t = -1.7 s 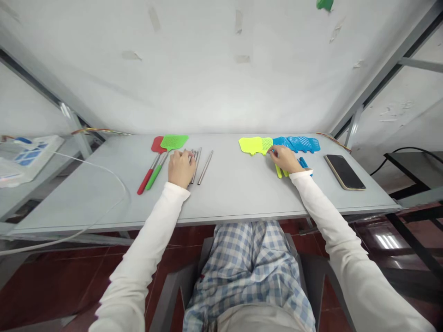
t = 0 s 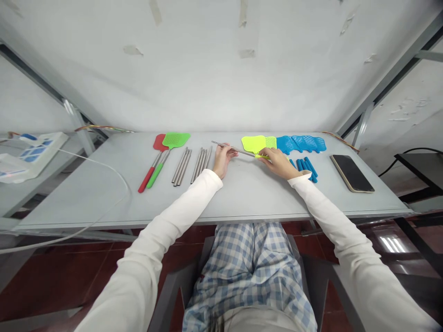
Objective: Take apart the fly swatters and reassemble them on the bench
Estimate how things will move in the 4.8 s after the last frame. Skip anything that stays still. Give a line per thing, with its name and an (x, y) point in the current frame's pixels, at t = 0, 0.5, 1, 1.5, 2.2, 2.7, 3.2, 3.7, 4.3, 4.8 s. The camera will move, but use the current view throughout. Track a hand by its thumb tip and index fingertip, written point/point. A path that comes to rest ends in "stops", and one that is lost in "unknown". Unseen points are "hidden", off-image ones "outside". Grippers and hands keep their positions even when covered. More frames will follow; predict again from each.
metal telescopic rod: (233, 148) (239, 148) (227, 136) (250, 142) (253, 154) (250, 147) (249, 145) (249, 149) (242, 154) (244, 155)
yellow swatter handle: (261, 157) (258, 158) (243, 162) (230, 151) (215, 153) (211, 156) hidden hidden (200, 157) (202, 160)
yellow swatter head: (258, 143) (258, 143) (258, 143) (259, 150) (275, 136) (282, 127) (283, 130) (284, 134) (276, 149) (277, 149)
left hand: (230, 148)/(228, 145) (246, 151)/(242, 149) (237, 142)/(240, 147) (240, 148)/(243, 146) (244, 156)/(247, 155) (240, 152)/(242, 148) (239, 151)/(241, 146) (240, 154)/(242, 151) (238, 156)/(232, 155) (241, 158)/(238, 155)
right hand: (259, 159)/(259, 158) (255, 159)/(257, 158) (257, 152)/(253, 154) (254, 162)/(260, 148) (286, 133)/(283, 136) (275, 142)/(279, 140) (272, 144)/(271, 137) (270, 148)/(271, 136) (276, 147)/(276, 144) (275, 148)/(274, 143)

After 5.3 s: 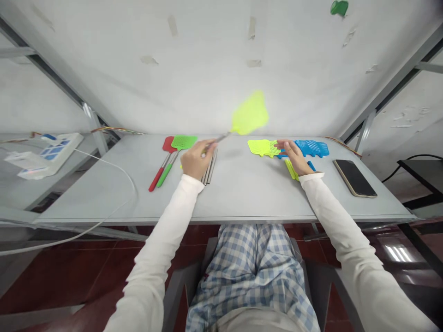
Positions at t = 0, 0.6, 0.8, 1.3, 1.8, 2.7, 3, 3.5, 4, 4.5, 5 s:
metal telescopic rod: (220, 138) (178, 155) (181, 153) stops
metal telescopic rod: hidden (217, 164) (217, 164) (217, 164) (250, 168) (244, 153) stops
yellow swatter handle: (204, 154) (188, 164) (183, 167) (172, 174) stops
yellow swatter handle: hidden hidden hidden hidden (283, 175) (270, 157) (268, 157) (267, 157) (266, 156) (267, 159) (262, 159)
yellow swatter head: (251, 114) (186, 140) (190, 139) stops
left hand: (214, 146)/(212, 144) (176, 163)/(178, 158) (179, 162)/(180, 158) (214, 167)/(212, 164) (245, 168)/(241, 169) (242, 153)/(241, 152) (243, 153)/(242, 151) (240, 153)/(240, 150) (239, 154)/(238, 151) (240, 154)/(240, 152) (253, 151)/(259, 156)
right hand: (284, 145)/(277, 143) (277, 148)/(272, 150) (276, 150)/(273, 152) (282, 154)/(283, 158) (273, 166)/(268, 157) (275, 159)/(269, 157) (271, 158)/(266, 156) (270, 159)/(264, 156) (270, 159)/(264, 155) (267, 160)/(261, 157) (263, 161)/(261, 156)

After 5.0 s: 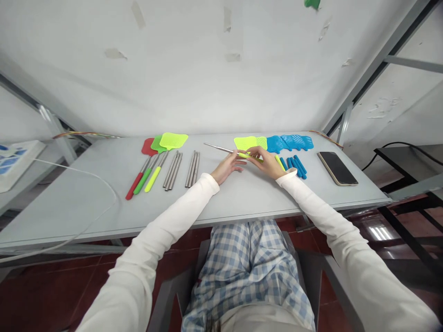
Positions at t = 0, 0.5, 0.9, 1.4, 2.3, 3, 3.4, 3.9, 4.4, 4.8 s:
metal telescopic rod: (221, 148) (239, 134) (250, 157) (240, 158) (232, 147) (230, 149) (233, 151) (230, 149) (232, 155) (232, 155)
yellow swatter handle: (247, 157) (225, 153) (230, 162) hidden hidden (188, 160) (189, 161) (189, 162) stops
yellow swatter head: (244, 143) (248, 146) (250, 153) (255, 142) (267, 130) (267, 138) (266, 138) (265, 135) (263, 144) (262, 145)
left hand: (237, 149)/(245, 153) (234, 147)/(232, 156) (241, 161)/(235, 162) (234, 160)/(227, 163) (223, 151)/(216, 157) (223, 153)/(217, 158) (225, 156)/(221, 165) (225, 154)/(218, 158) (229, 159)/(220, 161) (231, 159)/(221, 161)
right hand: (248, 158)/(246, 153) (249, 162)/(250, 156) (249, 165)/(254, 156) (267, 139)/(266, 144) (262, 143)/(264, 134) (258, 149)/(259, 138) (257, 150)/(258, 140) (266, 140)/(260, 137) (265, 144)/(262, 142) (262, 143)/(259, 141)

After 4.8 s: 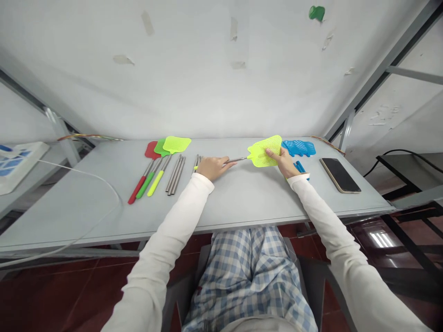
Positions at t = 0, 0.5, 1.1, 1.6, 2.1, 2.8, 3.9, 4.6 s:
metal telescopic rod: (235, 160) (225, 162) (158, 161) (172, 163) stops
metal telescopic rod: hidden hidden (199, 174) (199, 174) (216, 169) (231, 156) (232, 158) (218, 142)
yellow swatter handle: (196, 168) (209, 166) (183, 176) (161, 184) stops
yellow swatter handle: hidden hidden hidden hidden (285, 174) (263, 159) (260, 161) (242, 164)
yellow swatter head: (266, 151) (257, 152) (171, 141) (184, 146) stops
left hand: (234, 164)/(225, 166) (220, 167)/(219, 162) (159, 166)/(159, 165) (192, 168)/(193, 167) (216, 174)/(214, 175) (228, 154)/(229, 157) (229, 152)/(228, 156) (234, 150)/(234, 153)
right hand: (266, 150)/(263, 147) (267, 151)/(260, 148) (266, 153)/(263, 153) (266, 157)/(262, 158) (275, 163)/(282, 165) (257, 163)/(258, 162) (257, 160)/(257, 158) (253, 151)/(251, 151)

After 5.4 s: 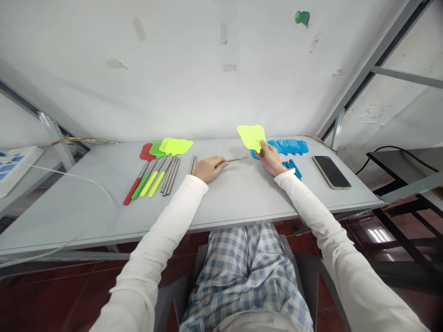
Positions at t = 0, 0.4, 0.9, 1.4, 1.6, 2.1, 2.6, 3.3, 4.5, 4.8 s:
metal telescopic rod: (234, 160) (233, 155) (233, 154) (232, 155) (232, 156) (232, 158) (229, 156) (154, 163) (163, 165) (163, 165)
metal telescopic rod: (195, 163) (195, 163) (195, 163) (195, 163) (195, 163) (195, 163) (195, 163) (195, 163) (197, 166) (208, 166)
yellow swatter handle: hidden hidden hidden hidden hidden (194, 174) (193, 177) hidden (151, 187) (151, 187)
yellow swatter head: (252, 137) (260, 135) (260, 137) (261, 139) (260, 141) (259, 143) (258, 137) (161, 145) (174, 147) (174, 147)
left hand: (227, 163)/(225, 166) (226, 161)/(222, 166) (226, 160)/(222, 166) (226, 161)/(223, 166) (226, 162)/(223, 167) (227, 162)/(222, 166) (226, 160)/(222, 165) (153, 176)/(151, 167) (199, 175)/(195, 171) (208, 173)/(205, 174)
right hand: (260, 138)/(257, 146) (255, 145)/(255, 141) (255, 146)/(254, 142) (253, 149)/(254, 140) (252, 151)/(253, 141) (250, 153)/(249, 148) (252, 148)/(249, 151) (248, 158)/(246, 156) (248, 159)/(247, 159) (265, 155)/(262, 154)

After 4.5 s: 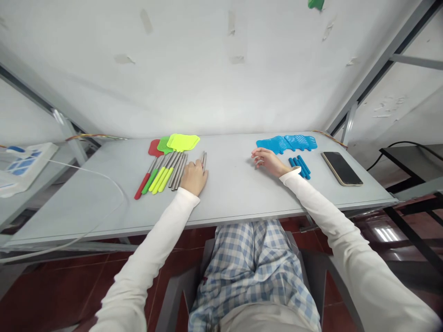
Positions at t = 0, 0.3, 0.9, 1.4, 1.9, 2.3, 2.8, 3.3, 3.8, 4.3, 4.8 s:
metal telescopic rod: (205, 161) (215, 161) (235, 155) (230, 151) (230, 149) (232, 152) (229, 147) (222, 131) (248, 158) (248, 155) (244, 153)
blue swatter handle: (291, 163) (283, 163) (270, 162) (260, 156) (260, 154) (257, 155) (251, 157) (229, 168) (212, 170) (211, 170) (208, 171)
blue swatter head: (268, 145) (268, 145) (268, 145) (268, 145) (268, 145) (268, 145) (268, 145) (268, 145) (272, 143) (268, 134) (269, 134)
left hand: (206, 171)/(202, 167) (215, 169)/(212, 170) (235, 152)/(234, 154) (228, 147)/(227, 150) (230, 147)/(227, 148) (239, 152)/(237, 151) (243, 154)/(243, 153) (229, 142)/(233, 144) (244, 162)/(244, 163) (242, 161)/(244, 158) (240, 158)/(241, 156)
right hand: (255, 154)/(254, 154) (272, 151)/(269, 149) (268, 165)/(269, 163) (256, 157)/(254, 156) (255, 155)/(254, 155) (251, 157)/(251, 155) (246, 158)/(246, 156) (258, 155)/(270, 145) (261, 152)/(263, 151) (271, 140)/(273, 143) (266, 143)/(268, 141)

